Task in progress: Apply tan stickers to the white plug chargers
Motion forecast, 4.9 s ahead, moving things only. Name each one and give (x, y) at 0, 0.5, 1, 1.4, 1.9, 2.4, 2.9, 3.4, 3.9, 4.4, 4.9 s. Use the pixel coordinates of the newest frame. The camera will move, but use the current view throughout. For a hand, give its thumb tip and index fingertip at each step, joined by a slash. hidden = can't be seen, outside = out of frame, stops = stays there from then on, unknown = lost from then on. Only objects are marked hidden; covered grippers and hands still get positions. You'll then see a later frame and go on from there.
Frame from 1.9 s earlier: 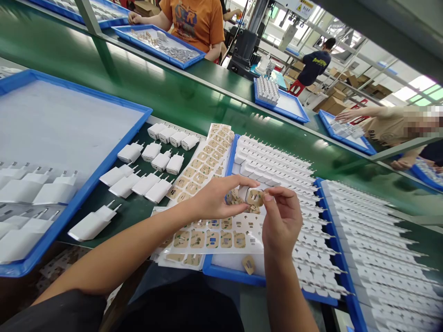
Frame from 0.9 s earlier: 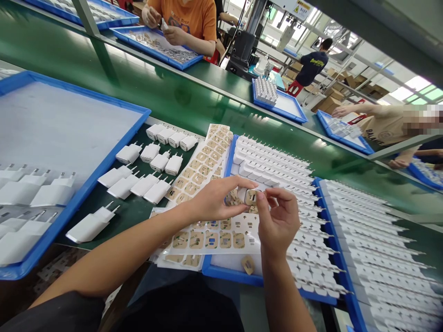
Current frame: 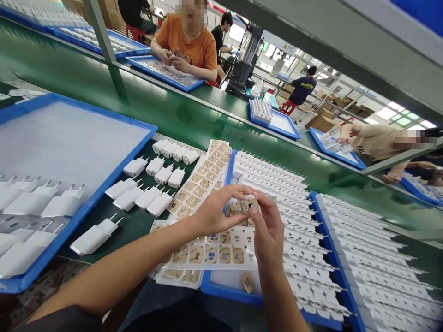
white plug charger: (246, 206) (248, 212) (248, 211) (248, 212) (247, 212) (248, 209) (238, 188) (238, 190) (214, 192) (112, 247) (111, 246)
tan sticker: (250, 207) (250, 212) (249, 212) (250, 212) (250, 211) (250, 208) (262, 201) (268, 214) (268, 214) (268, 214) hidden
sheet of tan stickers: (211, 252) (211, 252) (211, 252) (211, 252) (211, 252) (211, 252) (211, 252) (211, 252) (210, 250) (208, 260) (219, 230)
left hand: (248, 214)/(247, 202) (251, 222)/(254, 214) (252, 222)/(254, 215) (252, 223)/(254, 213) (250, 222)/(252, 214) (248, 225)/(252, 207) (237, 198)/(237, 183) (236, 200)/(238, 183) (206, 205)/(215, 181) (110, 259)/(104, 247) (104, 260)/(100, 250)
right hand: (252, 208)/(253, 195) (257, 209)/(256, 205) (259, 209)/(256, 205) (259, 208)/(256, 204) (258, 208)/(255, 203) (258, 207)/(258, 203) (268, 203)/(269, 199) (224, 220)/(219, 218) (216, 230)/(218, 224) (229, 237)/(226, 237) (239, 223)/(237, 215)

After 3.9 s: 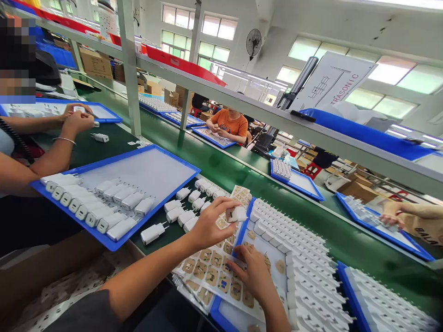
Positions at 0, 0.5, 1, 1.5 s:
white plug charger: (237, 214) (166, 241) (159, 244) (159, 244)
sheet of tan stickers: (223, 278) (224, 273) (234, 254) (235, 253)
left hand: (231, 223)/(239, 207) (161, 249)/(163, 238) (152, 253)/(154, 244) (157, 247)/(155, 236)
right hand: (231, 261)/(233, 257) (242, 259)/(239, 263) (251, 251)/(250, 248) (251, 252)/(249, 248)

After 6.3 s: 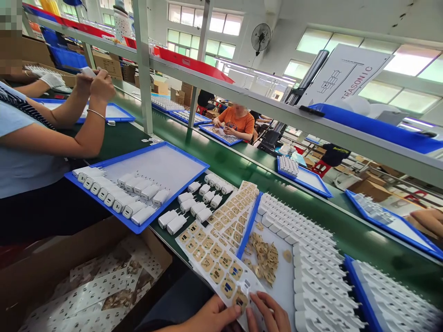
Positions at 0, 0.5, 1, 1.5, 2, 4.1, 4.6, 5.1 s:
sheet of tan stickers: (225, 272) (222, 273) (224, 284) (226, 274) (227, 271) (231, 277) (231, 272) (240, 283)
left hand: (241, 310)/(248, 308) (239, 317)/(253, 306) (231, 301)/(238, 311) (233, 299)/(234, 310) (236, 301)/(234, 308) (237, 298)/outside (243, 321)/(248, 315) (255, 316)/(265, 315)

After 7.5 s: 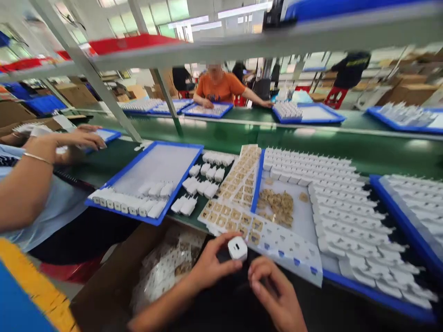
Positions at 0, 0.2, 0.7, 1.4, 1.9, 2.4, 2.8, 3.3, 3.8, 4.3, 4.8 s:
white plug charger: (237, 248) (236, 255) (238, 265) (243, 267) (243, 267) (243, 268) (243, 269) (241, 265) (241, 263) (241, 264) (238, 265)
tan sticker: hidden (241, 289) (246, 280) (247, 273) (246, 272) (244, 272) (244, 272) (241, 269) (240, 267) (241, 272) (238, 271)
left hand: (242, 269)/(241, 238) (242, 273)/(239, 240) (236, 280)/(241, 254) (240, 278)/(249, 258) (240, 278)/(249, 258) (241, 279)/(250, 260) (241, 278)/(250, 260) (240, 277)/(243, 257) (243, 275)/(237, 258) (244, 275)/(243, 267) (239, 277)/(237, 263)

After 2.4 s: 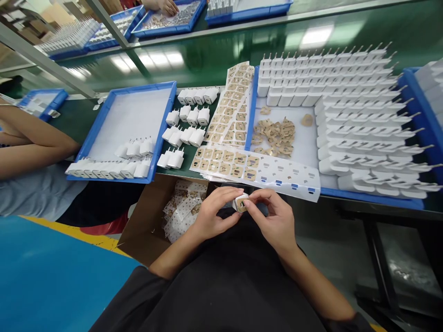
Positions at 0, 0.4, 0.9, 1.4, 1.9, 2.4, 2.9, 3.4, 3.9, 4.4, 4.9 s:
white plug charger: (239, 202) (239, 203) (237, 200) (237, 198) (237, 200) (233, 201) (219, 217) (210, 216) (217, 201) (220, 200) (190, 180)
tan sticker: (242, 205) (241, 204) (238, 203) (237, 202) (237, 206) (234, 205) (222, 216) (213, 218) (221, 207) (220, 203) hidden
left hand: (240, 210)/(246, 194) (240, 209)/(246, 194) (238, 209)/(238, 193) (241, 206)/(232, 195) (241, 207)/(239, 202) (237, 209)/(232, 200) (222, 219)/(219, 211) (213, 217)/(212, 209) (221, 209)/(220, 203) (222, 206)/(219, 195) (194, 185)/(184, 172)
right hand: (247, 200)/(249, 200) (248, 199)/(249, 200) (253, 192)/(255, 187) (242, 199)/(239, 194) (240, 201)/(242, 199) (240, 198)/(236, 194) (226, 206)/(223, 207) (217, 207)/(216, 206) (222, 199)/(222, 200) (225, 200)/(222, 201) (276, 141)/(273, 128)

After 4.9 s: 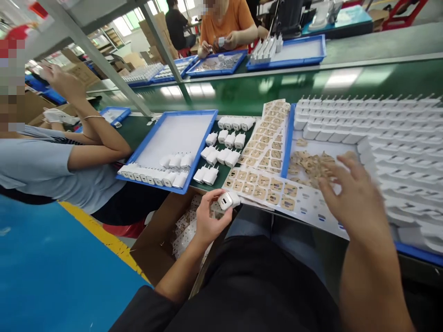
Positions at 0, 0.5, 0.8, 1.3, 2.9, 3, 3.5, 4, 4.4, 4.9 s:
sheet of tan stickers: (294, 199) (295, 202) (299, 199) (306, 206) (292, 197) stops
white plug charger: (228, 200) (220, 177) stops
tan sticker: hidden hidden hidden (297, 210) (347, 244) (356, 247) (381, 274) (323, 269) (279, 266) (279, 261)
left hand: (229, 206)/(223, 191) (221, 184)/(219, 179) (233, 191)/(234, 186) (298, 187)/(292, 185) (302, 169)/(310, 170) (348, 190)/(352, 186) (422, 240)/(428, 221) (287, 238)/(277, 207) (285, 236)/(282, 211) (281, 237)/(274, 216)
right hand: (323, 177)/(319, 163) (307, 191)/(303, 183) (309, 193)/(303, 187) (330, 196)/(318, 191) (370, 240)/(372, 244) (386, 250)/(384, 252) (414, 278)/(411, 282) unknown

